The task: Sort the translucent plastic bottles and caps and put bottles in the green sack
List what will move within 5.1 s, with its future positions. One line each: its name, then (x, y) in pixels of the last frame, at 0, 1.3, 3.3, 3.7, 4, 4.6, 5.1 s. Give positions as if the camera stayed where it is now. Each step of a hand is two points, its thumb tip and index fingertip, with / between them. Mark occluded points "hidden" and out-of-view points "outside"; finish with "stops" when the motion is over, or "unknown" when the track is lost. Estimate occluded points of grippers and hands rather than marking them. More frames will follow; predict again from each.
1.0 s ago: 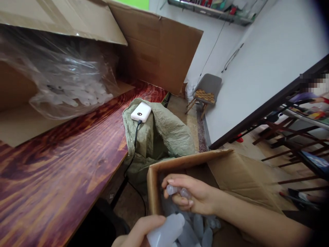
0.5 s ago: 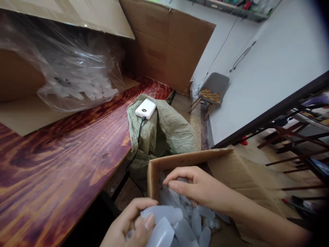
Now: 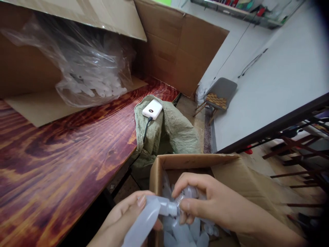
translucent plastic bottle: hidden (156, 200) (170, 188) hidden hidden hidden hidden
translucent plastic bottle: hidden (136, 220) (144, 236) (150, 245) (146, 243) (140, 213) (141, 211)
handful of translucent caps: (188, 195) (185, 203) (207, 202) (206, 162) (206, 145) (156, 221) (154, 217)
right hand: (176, 207)/(174, 201) (165, 216)/(177, 211) (195, 197)/(193, 199) unknown

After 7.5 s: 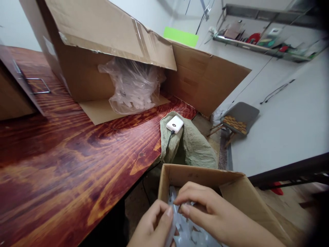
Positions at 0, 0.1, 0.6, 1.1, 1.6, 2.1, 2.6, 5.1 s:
translucent plastic bottle: (171, 230) (173, 232) (179, 237) (179, 238) outside (180, 246) (178, 246) hidden
open cardboard box of bottles: (203, 209) (203, 209) (203, 209) (203, 209) (203, 209) (203, 209) (203, 209) outside
left hand: (176, 206)/(173, 221) (175, 205)/(173, 224) (178, 210)/(170, 228) (180, 213)/(176, 224) (182, 223)/(177, 231) (180, 217)/(177, 228) (177, 214)/(175, 225) outside
right hand: (180, 208)/(175, 210) (181, 217)/(170, 207) (186, 246)/(175, 234) outside/(174, 245) outside outside outside/(185, 244) outside

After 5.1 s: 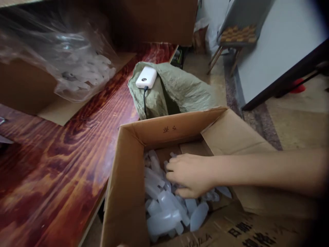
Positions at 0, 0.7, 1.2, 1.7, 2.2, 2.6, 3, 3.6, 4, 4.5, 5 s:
translucent plastic bottle: hidden hidden hidden hidden hidden (161, 134) (151, 120) (150, 133) (145, 134) (139, 136) (146, 141)
translucent plastic bottle: hidden hidden hidden hidden hidden (154, 138) (133, 128) (139, 131) (132, 129) (122, 128) (131, 129)
handful of translucent caps: hidden hidden hidden hidden hidden (176, 136) (173, 124) (179, 127) (179, 123) (180, 138) (180, 153)
open cardboard box of bottles: (177, 182) (170, 178) stops
left hand: (162, 246)/(162, 246) (170, 232)/(172, 211) outside/(177, 217) outside/(180, 227) (167, 199)/(165, 198) (168, 137)/(161, 136) (149, 115)/(153, 124) (152, 120)/(154, 137) (144, 117)/(144, 138) (136, 117)/(138, 140) (145, 119)/(146, 141)
right hand: (179, 193)/(175, 181) (194, 206)/(189, 204) unknown

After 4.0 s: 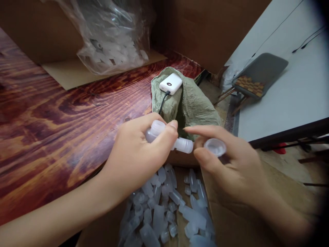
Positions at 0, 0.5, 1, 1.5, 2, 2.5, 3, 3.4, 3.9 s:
translucent plastic bottle: (169, 142) (163, 142) (165, 150) (169, 154) (195, 150) (194, 120) hidden hidden hidden
translucent plastic bottle: (156, 130) (148, 125) (153, 129) (155, 136) (158, 160) (154, 137) (164, 142) (174, 159) (174, 163)
handful of translucent caps: (214, 148) (210, 164) (206, 181) (197, 160) (249, 150) (238, 127) (208, 151) (189, 158) (187, 164)
left hand: (176, 123)/(166, 145) (168, 119)/(159, 145) (173, 125)/(164, 148) (176, 132)/(165, 153) (198, 157)/(202, 147) (178, 124)/(170, 136) (168, 122)/(164, 140) (188, 143)/(173, 162) (181, 141)/(172, 156)
right hand: (191, 152)/(186, 136) (199, 158)/(182, 144) (188, 168)/(180, 154) (180, 160)/(182, 166) (234, 143)/(218, 154) (231, 110)/(222, 115) (192, 135)/(183, 136) (179, 166)/(173, 157) (183, 169)/(176, 162)

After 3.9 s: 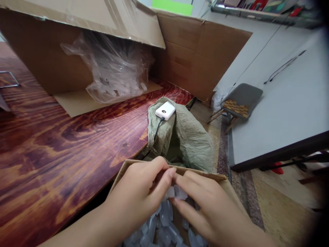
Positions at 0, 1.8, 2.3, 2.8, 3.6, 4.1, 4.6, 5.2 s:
translucent plastic bottle: (168, 192) hidden (154, 194) (178, 178) (167, 182) (165, 183) (175, 168) (161, 179)
handful of translucent caps: (180, 193) hidden hidden hidden hidden hidden hidden (200, 195)

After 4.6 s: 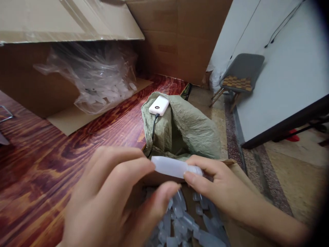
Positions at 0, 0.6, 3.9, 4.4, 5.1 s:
translucent plastic bottle: (173, 167) (157, 184) hidden hidden hidden
translucent plastic bottle: hidden hidden (170, 221) (162, 212) (158, 215)
translucent plastic bottle: hidden hidden (152, 220) (145, 199) (139, 195)
handful of translucent caps: hidden (200, 192) (185, 194) (202, 208) hidden
left hand: (167, 187)/(158, 170) (154, 166)/(147, 188) (169, 220)/(166, 236) (165, 197)/(165, 216) (157, 198)/(155, 216)
right hand: (180, 176)/(184, 185) (184, 233)/(169, 181) (180, 182)/(169, 187) (176, 215)/(174, 205) outside/(165, 199)

